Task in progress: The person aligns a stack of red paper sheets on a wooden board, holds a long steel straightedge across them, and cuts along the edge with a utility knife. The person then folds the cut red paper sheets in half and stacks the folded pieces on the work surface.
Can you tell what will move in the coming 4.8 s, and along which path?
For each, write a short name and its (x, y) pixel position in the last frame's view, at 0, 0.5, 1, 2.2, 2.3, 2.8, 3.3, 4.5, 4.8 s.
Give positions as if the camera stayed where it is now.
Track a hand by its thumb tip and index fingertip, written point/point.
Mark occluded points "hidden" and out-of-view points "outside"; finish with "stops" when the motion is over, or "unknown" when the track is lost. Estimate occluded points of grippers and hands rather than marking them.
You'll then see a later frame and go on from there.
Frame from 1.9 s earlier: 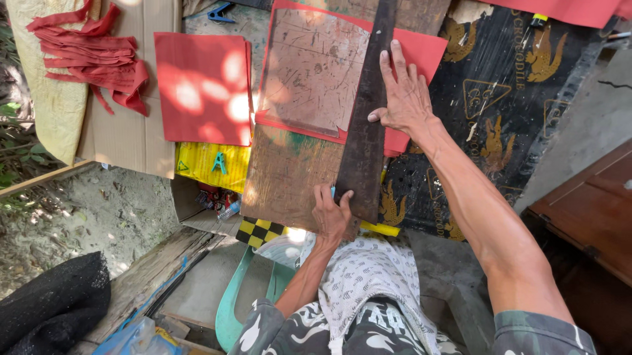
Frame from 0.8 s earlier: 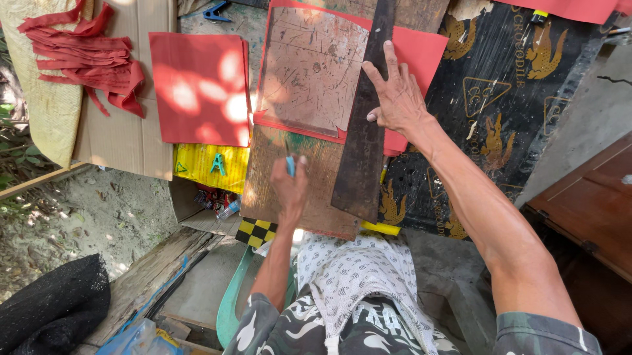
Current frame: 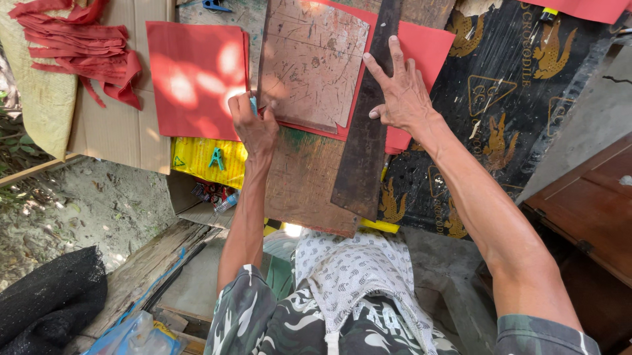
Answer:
light blue utility knife: (254, 105) (166, 137) (310, 173) (336, 103) (350, 77) (375, 36) stops
scratched brown template board: (312, 63) (216, 75) (168, 61) stops
left hand: (271, 101)/(255, 96) (171, 118)/(171, 122) (319, 167)/(305, 160) (338, 110)/(338, 98) (353, 81)/(355, 69) (379, 32)/(377, 27) (378, 31)/(378, 35) (385, 36)/(377, 39) (383, 39)/(377, 40)
right hand: (375, 119)/(364, 57) (375, 119)/(366, 56) (374, 118)/(366, 55) (373, 120)/(388, 36) (375, 119)/(389, 36) (380, 116)/(388, 34) (375, 116)/(388, 32) (378, 111)/(385, 33) (378, 111)/(383, 34)

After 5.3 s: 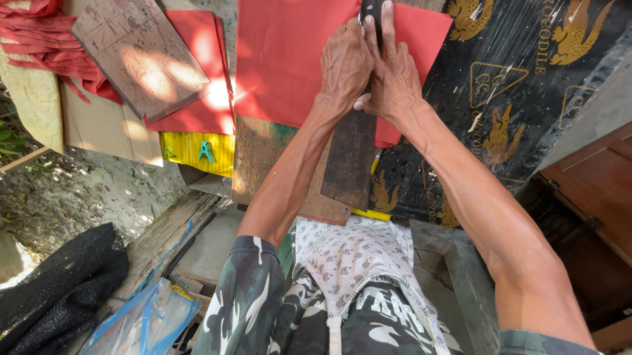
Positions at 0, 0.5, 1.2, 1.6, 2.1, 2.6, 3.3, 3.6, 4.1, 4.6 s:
light blue utility knife: (358, 22) (358, 31) (344, 93) (335, 139) (328, 161) outside (276, 23) (355, 30) (356, 25) (359, 22)
left hand: (367, 23)/(361, 26) (363, 35)/(360, 35) (346, 102)/(343, 100) (337, 140)/(335, 132) (325, 161)/(325, 153) outside (281, 24)/(276, 20) (358, 33)/(357, 21) (358, 24)/(361, 23) (361, 21)/(360, 24)
right hand: (365, 103)/(371, 16) (371, 97)/(372, 12) (365, 114)/(350, 45) (362, 118)/(349, 46) (362, 118)/(349, 45) (358, 121)/(377, 29) (363, 105)/(372, 27) (367, 104)/(373, 28) (365, 105)/(372, 18) (363, 104)/(371, 17)

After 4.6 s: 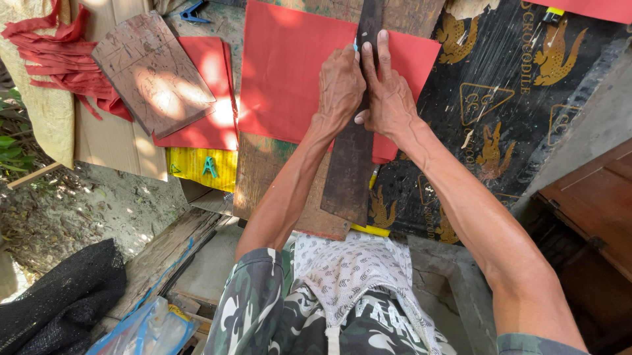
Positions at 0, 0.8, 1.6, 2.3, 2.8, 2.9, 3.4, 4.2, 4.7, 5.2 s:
light blue utility knife: (355, 48) (356, 46) (344, 98) (335, 146) (324, 172) (290, 146) (238, 45) (283, 56) (351, 58) (351, 58)
left hand: (358, 47)/(357, 50) (357, 45)/(356, 55) (345, 101)/(344, 103) (334, 152)/(336, 145) (321, 172)/(321, 168) (293, 143)/(293, 146) (250, 45)/(229, 25) (289, 58)/(289, 59) (351, 60)/(354, 57) (353, 60)/(354, 62)
right hand: (361, 123)/(367, 44) (360, 124)/(360, 45) (363, 121)/(368, 41) (359, 126)/(348, 51) (358, 124)/(350, 49) (358, 125)/(348, 52) (358, 128)/(366, 41) stops

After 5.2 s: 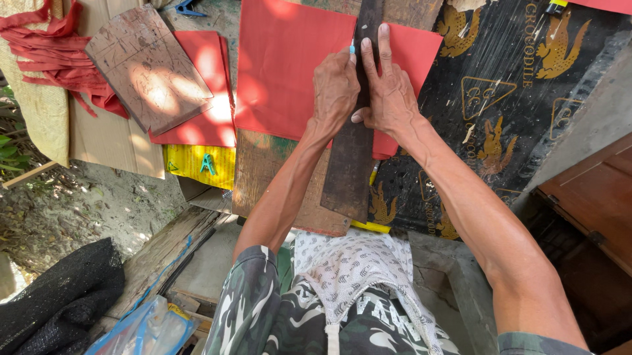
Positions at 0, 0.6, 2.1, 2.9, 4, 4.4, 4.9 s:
light blue utility knife: (352, 50) (352, 51) (221, 56) (226, 56) (220, 86) (198, 105) (105, 78)
wide stack of red paper: (293, 71) (293, 71) (293, 71) (290, 71) (280, 62) (266, 81) (278, 79)
left hand: (353, 53)/(354, 55) (353, 54)/(354, 55) (239, 54)/(230, 48) (244, 58)/(228, 44) (241, 76)/(239, 70) (207, 95)/(201, 99) (125, 70)/(99, 76)
right hand: (360, 122)/(369, 36) (367, 108)/(369, 32) (361, 120)/(347, 46) (359, 123)/(366, 35) (326, 133)/(324, 125) (285, 110)/(289, 92) (285, 104)/(290, 84)

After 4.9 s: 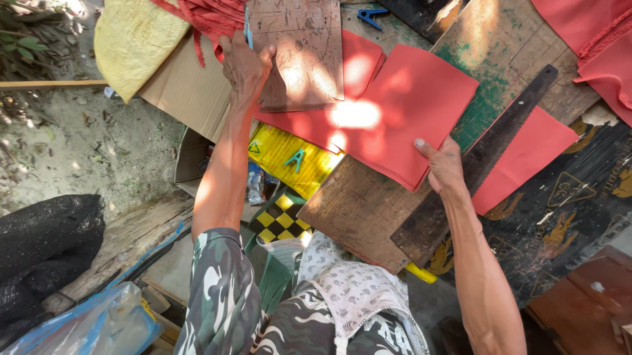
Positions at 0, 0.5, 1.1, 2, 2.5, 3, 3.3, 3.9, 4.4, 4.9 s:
light blue utility knife: (249, 39) (169, 46) (86, 49) (410, 210) (423, 207) (298, 178) (293, 163) (362, 158) (381, 145) (381, 145)
scratched brown template board: (298, 49) (243, 43) (158, 40) (207, 25) stops
long dark steel saw blade: (479, 160) (479, 160) (479, 160) (479, 160) (459, 180) (336, 128) (328, 127) (327, 115) stops
wide stack of red paper: (407, 113) (440, 114) (306, 75) (313, 84) stops
narrow stack of red paper: (515, 158) (515, 158) (515, 158) (515, 158) (515, 158) (495, 160) stops
left hand: (274, 42)/(243, 34) (192, 23)/(179, 18) (95, 17)/(84, 13) (418, 209)/(408, 190) (430, 216)/(415, 202) (317, 165)/(307, 161) (309, 155)/(292, 141) (394, 153)/(395, 135) (456, 194)/(471, 180) (452, 194)/(469, 181)
right hand: (416, 140)/(421, 123) (426, 127)/(443, 91) (328, 98)/(333, 81) (483, 194)/(509, 165) (478, 193)/(520, 158) (474, 193)/(501, 165) (478, 194)/(495, 169) (509, 194)/(522, 187) (516, 176)/(537, 168) (510, 163)/(534, 160)

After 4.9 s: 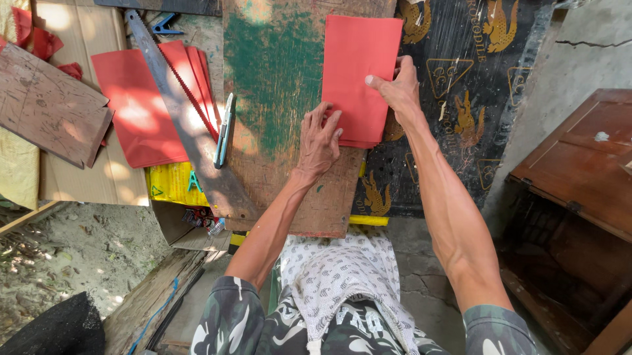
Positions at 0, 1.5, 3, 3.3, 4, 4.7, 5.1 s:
light blue utility knife: (224, 132) (224, 132) (224, 132) (224, 132) (224, 132) (227, 122) (182, 122)
narrow stack of red paper: (359, 81) (358, 88) (433, 111) (434, 110) (443, 102) stops
folded red paper sheet: hidden hidden (432, 114) (431, 115) (421, 123) (347, 99) (346, 99)
left hand: (337, 131)/(339, 112) (375, 60)/(392, 46) (411, 143)/(429, 112) (413, 143)/(429, 112) (357, 88)/(379, 81) (232, 134)/(219, 128) (189, 129)/(170, 123)
right hand: (362, 74)/(386, 58) (389, 66)/(396, 49) (450, 106)/(469, 100) (450, 109)/(469, 103) (426, 127)/(439, 100) (368, 96)/(382, 70) (364, 96)/(380, 69)

